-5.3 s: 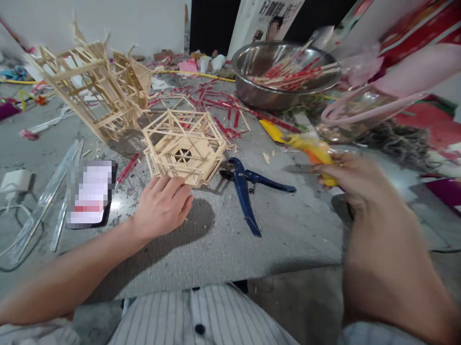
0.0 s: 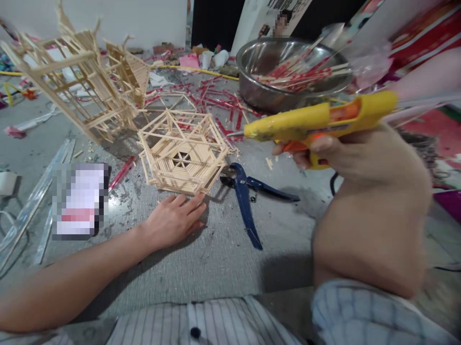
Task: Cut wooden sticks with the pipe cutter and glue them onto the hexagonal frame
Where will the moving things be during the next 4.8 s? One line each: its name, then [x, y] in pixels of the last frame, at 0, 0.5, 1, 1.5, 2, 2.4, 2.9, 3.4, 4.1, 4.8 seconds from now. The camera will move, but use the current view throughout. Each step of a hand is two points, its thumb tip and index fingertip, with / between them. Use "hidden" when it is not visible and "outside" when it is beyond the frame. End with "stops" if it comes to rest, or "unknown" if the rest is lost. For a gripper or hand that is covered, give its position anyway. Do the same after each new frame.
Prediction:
yellow hot glue gun: [328, 120] [295, 110] [325, 116] [302, 130] [298, 137] [329, 165] [319, 173] [310, 180] stops
short wooden stick: hidden hidden hidden hidden [145, 215] [161, 231] [160, 230] [179, 216] [180, 174] [184, 169]
hexagonal wooden stick frame: [184, 153] [182, 153] [173, 151] stops
left hand: [200, 221]/[203, 208] [199, 218]/[196, 205] [189, 213]/[185, 205] [171, 221]/[168, 221] [191, 235]/[191, 229] [157, 220]/[159, 221] [146, 220]/[151, 221] [167, 219]/[169, 221] [181, 156]/[182, 154] [185, 164]/[182, 170]
right hand: [312, 143]/[297, 153] [296, 116]/[271, 124] [327, 117]/[297, 131] [304, 124]/[282, 137] [294, 139]/[289, 141] [321, 169]/[322, 174] unknown

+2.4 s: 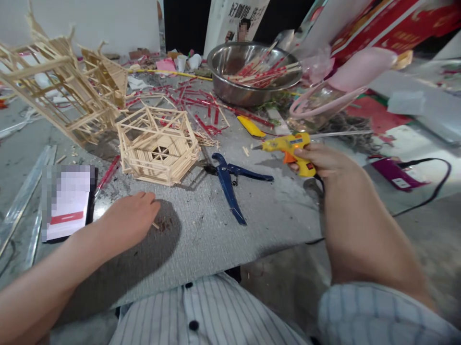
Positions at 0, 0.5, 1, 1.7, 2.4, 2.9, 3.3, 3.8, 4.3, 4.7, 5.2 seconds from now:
yellow hot glue gun: [291, 147] [285, 155] [280, 162] stops
short wooden stick: [154, 224] [153, 223] [168, 203] [166, 167] [169, 162] [169, 163] [169, 163] [169, 163] [171, 167] hidden hidden
left hand: [148, 213]/[151, 215] [138, 215]/[143, 216] [157, 206]/[160, 209] [165, 150]/[165, 149] [169, 157]/[167, 163] [169, 156]/[166, 163] unknown

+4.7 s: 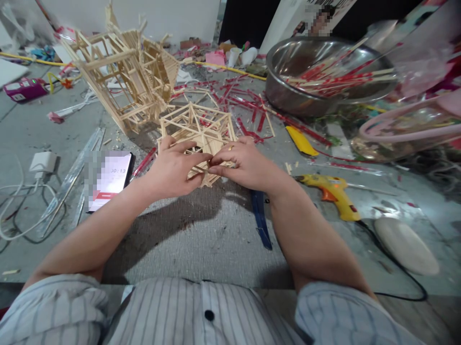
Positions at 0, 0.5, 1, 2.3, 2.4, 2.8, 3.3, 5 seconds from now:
left hand: [203, 173]/[209, 162] [208, 175]/[209, 161] [207, 173]/[209, 160] [209, 176]/[208, 159] [208, 175]/[208, 159] [211, 177]/[207, 159] [210, 176]/[207, 159] [188, 159]/[204, 148]
right hand: [206, 169]/[207, 171] [208, 171]/[207, 172] [209, 169]/[207, 172] [209, 172]/[207, 173] [209, 171]/[207, 173] [207, 173]/[205, 173] [206, 172]/[205, 173] [269, 181]/[266, 183]

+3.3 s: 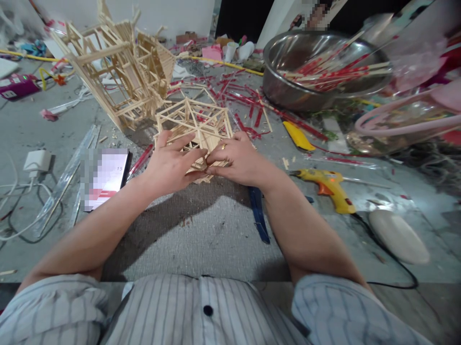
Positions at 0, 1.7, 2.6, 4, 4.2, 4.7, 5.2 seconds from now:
left hand: [207, 173]/[205, 155] [185, 155]/[201, 144] [200, 152]/[198, 160] [195, 147]/[203, 153] [198, 147]/[205, 154] [194, 149]/[204, 154] [202, 133]/[205, 135]
right hand: [204, 169]/[202, 170] [267, 176]/[264, 178] [251, 177]/[247, 179] [246, 177]/[243, 177] [246, 176]/[243, 177] [250, 165]/[245, 166] [273, 170]/[268, 173]

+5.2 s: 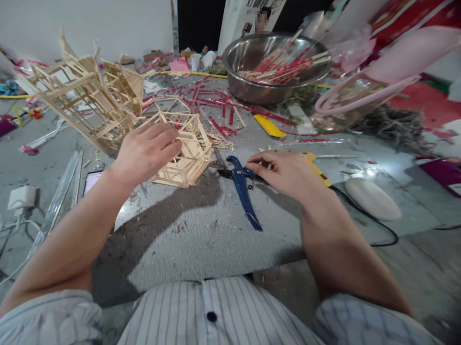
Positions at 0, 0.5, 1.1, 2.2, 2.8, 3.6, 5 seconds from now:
blue pipe cutter: [240, 177] [240, 175] [238, 174] [279, 136] [295, 140] [298, 149] [301, 173]
short wooden stick: hidden [197, 184] [206, 192] [226, 212] [206, 177] [244, 232] [217, 185]
left hand: [174, 145]/[178, 146] [207, 185]/[205, 182] [219, 189]/[210, 188] [233, 213]/[219, 207] [204, 176]/[196, 178] [257, 238]/[241, 232] [220, 189]/[211, 187]
right hand: [248, 165]/[245, 168] [260, 177]/[255, 175] [252, 181]/[254, 182] [293, 163]/[262, 163] [292, 170]/[263, 158] [285, 189]/[246, 163] [263, 184]/[260, 178]

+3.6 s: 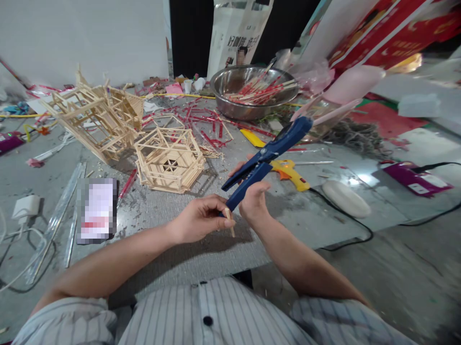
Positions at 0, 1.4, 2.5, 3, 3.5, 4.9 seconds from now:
blue pipe cutter: [268, 155] [270, 173] [241, 186] [232, 177] [225, 183] [224, 188]
short wooden stick: [230, 223] [206, 183] [209, 201] [205, 193] stops
left hand: [240, 226]/[229, 224] [208, 186]/[202, 185] [207, 206]/[208, 204] [205, 195]/[204, 201] [206, 190]/[204, 194] [208, 193]/[206, 198]
right hand: [259, 186]/[232, 168] [243, 182]/[242, 179] [224, 202]/[226, 199] [225, 192]/[222, 177] [226, 195]/[220, 178] [224, 198]/[222, 190]

